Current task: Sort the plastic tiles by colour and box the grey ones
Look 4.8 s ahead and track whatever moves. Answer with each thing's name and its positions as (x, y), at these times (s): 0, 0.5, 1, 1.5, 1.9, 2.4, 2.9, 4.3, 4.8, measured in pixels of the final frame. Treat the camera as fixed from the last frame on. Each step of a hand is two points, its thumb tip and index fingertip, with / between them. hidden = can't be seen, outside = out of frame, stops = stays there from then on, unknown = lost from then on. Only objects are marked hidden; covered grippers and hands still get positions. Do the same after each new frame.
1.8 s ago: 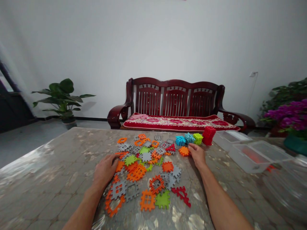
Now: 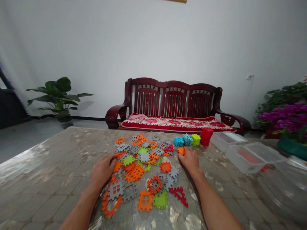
orange square tile: (181, 151) (196, 149) (197, 149) stops
left hand: (114, 159)/(118, 157) (114, 158)/(118, 157) (114, 159)/(118, 157) (119, 156)/(118, 150) (127, 156)/(126, 150) (134, 150)/(137, 145) (124, 150)/(126, 146) (126, 155)/(129, 150) (126, 155)/(129, 150)
right hand: (182, 153)/(184, 151) (196, 151)/(198, 150) (196, 150)/(199, 148) (173, 153)/(170, 150) (160, 155)/(158, 154) (169, 152)/(165, 149) (161, 158)/(161, 157) (161, 161)/(159, 154) (190, 153)/(185, 150)

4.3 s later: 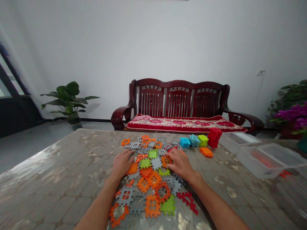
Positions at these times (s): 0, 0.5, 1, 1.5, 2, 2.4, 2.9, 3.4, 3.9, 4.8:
orange cut-out tile: hidden (192, 154) (192, 155) (193, 156) (206, 149) stops
orange window tile: (154, 180) (154, 180) (154, 180) (154, 180) (154, 180) (154, 180) (154, 180) (154, 180) (154, 180) (157, 172)
right hand: (167, 163)/(164, 156) (197, 154)/(192, 152) (193, 159)/(193, 151) (194, 159)/(196, 152) (209, 151)/(213, 145) (206, 152)/(213, 146) (205, 153)/(213, 147) (204, 153)/(213, 146) (191, 153)/(189, 151) (163, 167)/(162, 168)

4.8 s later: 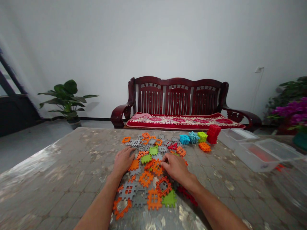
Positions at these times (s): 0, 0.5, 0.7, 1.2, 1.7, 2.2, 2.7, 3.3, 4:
orange window tile: (158, 167) (196, 153) (197, 154) (197, 152) (205, 145) stops
orange window tile: (154, 199) (154, 199) (154, 199) (154, 199) (154, 199) (154, 199) (154, 188) (159, 173) (158, 173)
orange round-hole tile: (164, 187) (164, 187) (164, 187) (164, 187) (164, 187) (164, 187) (163, 183) (165, 154) (165, 155)
green solid tile: (169, 199) (169, 199) (169, 199) (169, 199) (169, 199) (169, 199) (166, 200) (167, 186) (167, 186)
right hand: (163, 162)/(163, 164) (204, 157)/(197, 150) (202, 158)/(199, 148) (197, 155)/(200, 148) (205, 145)/(210, 140) (185, 156)/(184, 149) (163, 194)/(158, 179) (163, 156)/(164, 154) (164, 175)/(162, 165)

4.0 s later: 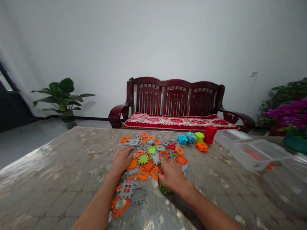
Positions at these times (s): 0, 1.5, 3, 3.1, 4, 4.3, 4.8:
orange window tile: (156, 172) (181, 148) (202, 145) stops
right hand: (162, 174)/(161, 164) (184, 151)/(185, 139) (197, 158)/(193, 157) unknown

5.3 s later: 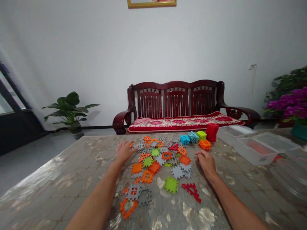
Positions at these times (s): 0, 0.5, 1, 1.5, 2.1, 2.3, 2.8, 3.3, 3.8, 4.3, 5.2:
orange frame tile: (131, 145) (135, 148) (147, 142) hidden hidden hidden hidden hidden hidden hidden hidden
grey window tile: (134, 192) (134, 192) (134, 192) (134, 192) (134, 192) (134, 192) (134, 187) (149, 155) (157, 155) hidden hidden
orange large ring tile: (129, 207) (129, 207) (129, 207) (129, 207) (129, 207) (129, 207) (136, 180) (143, 158) hidden hidden hidden
grey arch-hole tile: (145, 197) (145, 197) (145, 197) (145, 197) (145, 197) (145, 197) (145, 197) (145, 197) (145, 193) (149, 169) hidden
left hand: (136, 148)/(133, 143) (141, 151)/(137, 148) (153, 149)/(152, 139) (152, 137)/(150, 137) (142, 164)/(144, 148) (129, 207)/(132, 173) (133, 193)/(135, 180) (151, 157)/(148, 151) (145, 207)/(148, 181) (152, 174)/(153, 165) (152, 183)/(154, 175)

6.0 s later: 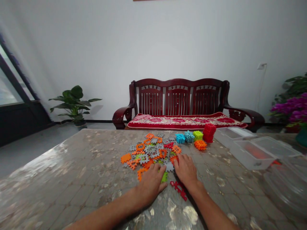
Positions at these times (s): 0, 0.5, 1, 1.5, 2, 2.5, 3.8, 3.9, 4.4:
green solid tile: (165, 178) (163, 175) (164, 176) (160, 148) (158, 151) stops
orange solid tile: (174, 159) (176, 163) (172, 167) (169, 145) stops
orange arch-hole tile: (142, 174) (142, 174) (142, 174) (142, 174) (142, 174) (142, 174) (154, 177) (163, 170) (190, 156)
grey solid tile: hidden (174, 173) (174, 173) (174, 173) (174, 171) (174, 167) (175, 160) stops
left hand: (165, 185)/(167, 169) (167, 181)/(166, 166) (168, 181)/(166, 166) (165, 151)/(162, 143) (131, 144)/(132, 144) (123, 144)/(127, 143) (127, 145)/(130, 144) stops
right hand: (177, 159)/(177, 156) (177, 160)/(176, 156) (172, 167)/(170, 158) (169, 147)/(168, 142) (171, 174)/(173, 161) (177, 169)/(174, 167) (158, 184)/(151, 171) (167, 175)/(160, 163) (191, 160)/(192, 151)

